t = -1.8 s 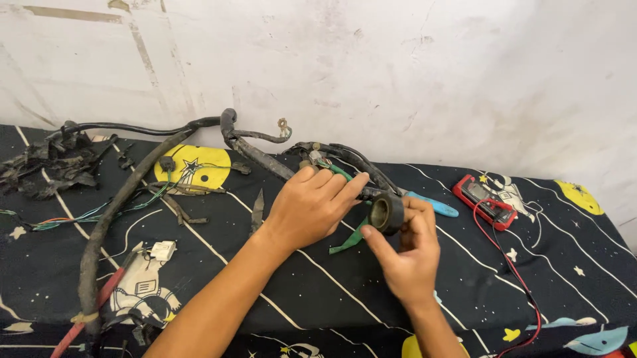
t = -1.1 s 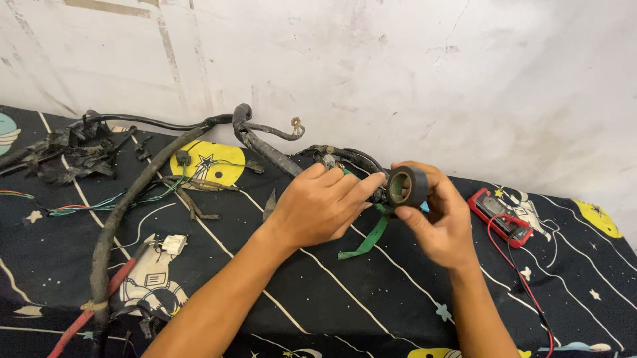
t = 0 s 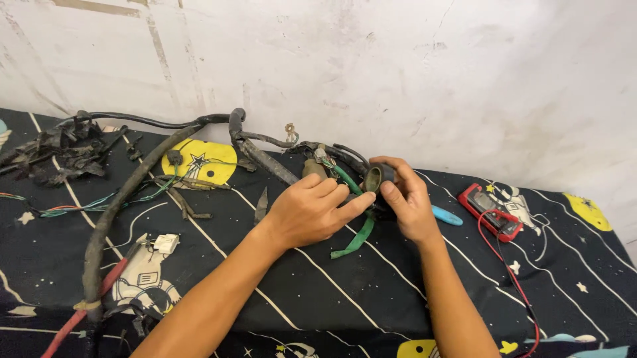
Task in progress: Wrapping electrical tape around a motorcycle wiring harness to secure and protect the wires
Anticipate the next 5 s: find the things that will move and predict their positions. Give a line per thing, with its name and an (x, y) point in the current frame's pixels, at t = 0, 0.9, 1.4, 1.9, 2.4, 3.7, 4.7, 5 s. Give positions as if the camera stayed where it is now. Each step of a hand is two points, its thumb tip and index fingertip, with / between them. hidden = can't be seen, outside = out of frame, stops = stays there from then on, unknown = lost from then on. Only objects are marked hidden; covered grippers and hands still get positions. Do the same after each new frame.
black electrical tape roll: (378, 179) (378, 179) (376, 178) (375, 179) (374, 178) (369, 185) (366, 189) (365, 193)
left hand: (351, 203)/(373, 190) (356, 204)/(373, 192) (355, 200)/(372, 189) (349, 198)/(373, 189) (351, 197)/(374, 189) (363, 204)/(379, 191) (364, 200)/(379, 188) (362, 195)/(375, 183)
right hand: (382, 182)/(373, 159) (382, 179)/(371, 163) (383, 178)/(369, 164) (381, 177)/(366, 163) (383, 177)/(365, 163) (379, 183)/(375, 172) (384, 173)/(371, 178) (369, 226)/(365, 188)

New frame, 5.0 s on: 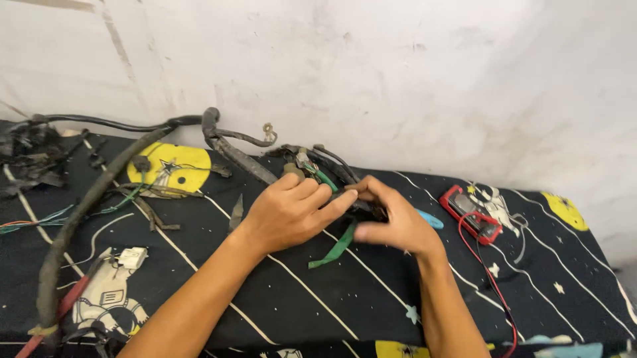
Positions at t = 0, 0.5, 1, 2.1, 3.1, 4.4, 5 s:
black electrical tape roll: (344, 199) (342, 207) (339, 216) (361, 223) (359, 187) (339, 187) (337, 225)
left hand: (339, 205)/(353, 191) (340, 201)/(342, 184) (341, 199)/(344, 184) (327, 213)/(352, 199) (343, 218)/(366, 207) (339, 203)/(345, 192) (338, 207)/(340, 199)
right hand: (347, 235)/(345, 194) (355, 227)/(353, 163) (346, 200)/(345, 169) (349, 210)/(362, 188) (356, 183)/(348, 176) (343, 212)/(340, 173) (334, 219)/(329, 190)

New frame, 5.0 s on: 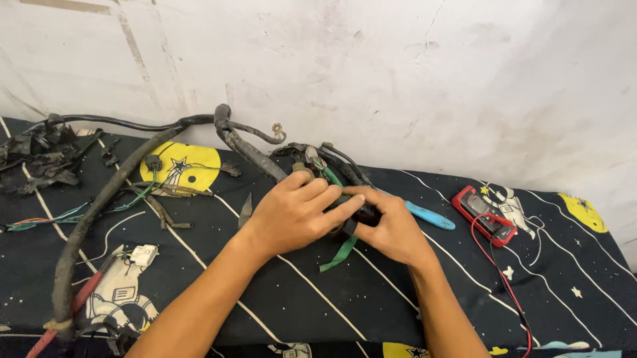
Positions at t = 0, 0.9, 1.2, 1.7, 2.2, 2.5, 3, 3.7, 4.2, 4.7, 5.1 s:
black electrical tape roll: (346, 226) (358, 232) (370, 210) (366, 192) (354, 183) (351, 192) (347, 207) (342, 228) (362, 220) (366, 190) (362, 188)
left hand: (349, 208)/(351, 200) (335, 210)/(357, 182) (337, 218)/(364, 198) (343, 219)/(371, 210) (339, 211)/(360, 191) (338, 203)/(359, 183) (343, 205)/(359, 187) (340, 206)/(346, 197) (340, 206)/(350, 192) (342, 215)/(365, 217) (349, 208)/(365, 197)
right hand: (344, 220)/(339, 191) (352, 218)/(363, 196) (365, 194)/(372, 187) (353, 185)/(360, 190) (382, 214)/(361, 182) (352, 233)/(357, 183) (356, 211)/(354, 192) (344, 228)/(367, 195) (364, 204)/(363, 195) (365, 187)/(362, 184) (359, 188)/(366, 178)

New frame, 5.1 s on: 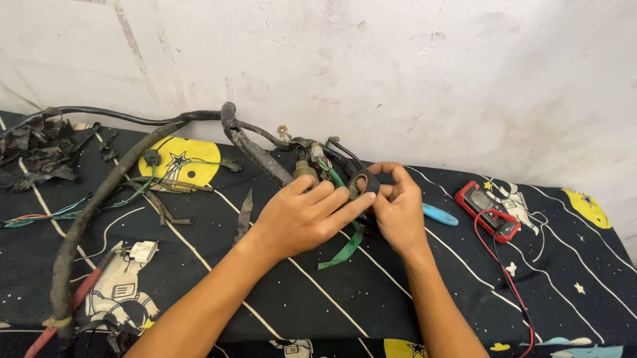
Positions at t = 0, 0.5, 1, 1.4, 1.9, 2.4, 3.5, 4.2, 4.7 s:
black electrical tape roll: (364, 185) (353, 178) (349, 198) (346, 213) (342, 231) (348, 227) (361, 184) (352, 180) (343, 185)
left hand: (352, 205)/(368, 194) (347, 199)/(361, 184) (351, 205)/(357, 198) (354, 211)/(355, 207) (348, 223)/(347, 193) (344, 215)/(355, 182) (345, 209)/(355, 189) (349, 212)/(358, 197) (346, 212)/(350, 195)
right hand: (362, 185)/(368, 174) (354, 232)/(362, 170) (354, 215)/(349, 186) (350, 222)/(346, 222) (340, 224)/(338, 200) (345, 217)/(356, 195) (366, 202)/(371, 162) (362, 189)/(360, 158) (352, 191)/(356, 164)

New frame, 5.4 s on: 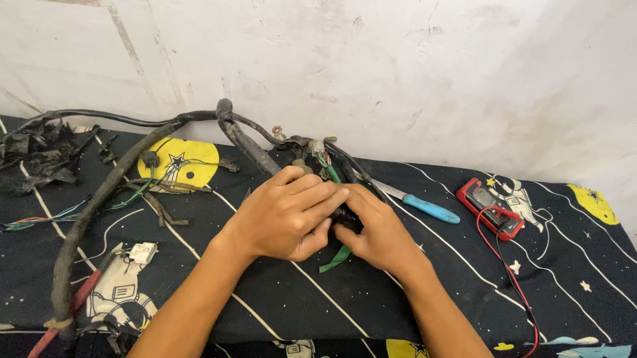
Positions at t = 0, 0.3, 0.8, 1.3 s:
black electrical tape roll: (335, 202) (332, 209) (328, 222) (327, 237)
left hand: (334, 219)/(342, 198) (321, 203)/(345, 191) (322, 197)/(339, 193) (318, 195)/(339, 188)
right hand: (338, 225)/(329, 193) (333, 217)/(337, 184) (335, 218)/(345, 183) (334, 231)/(351, 199)

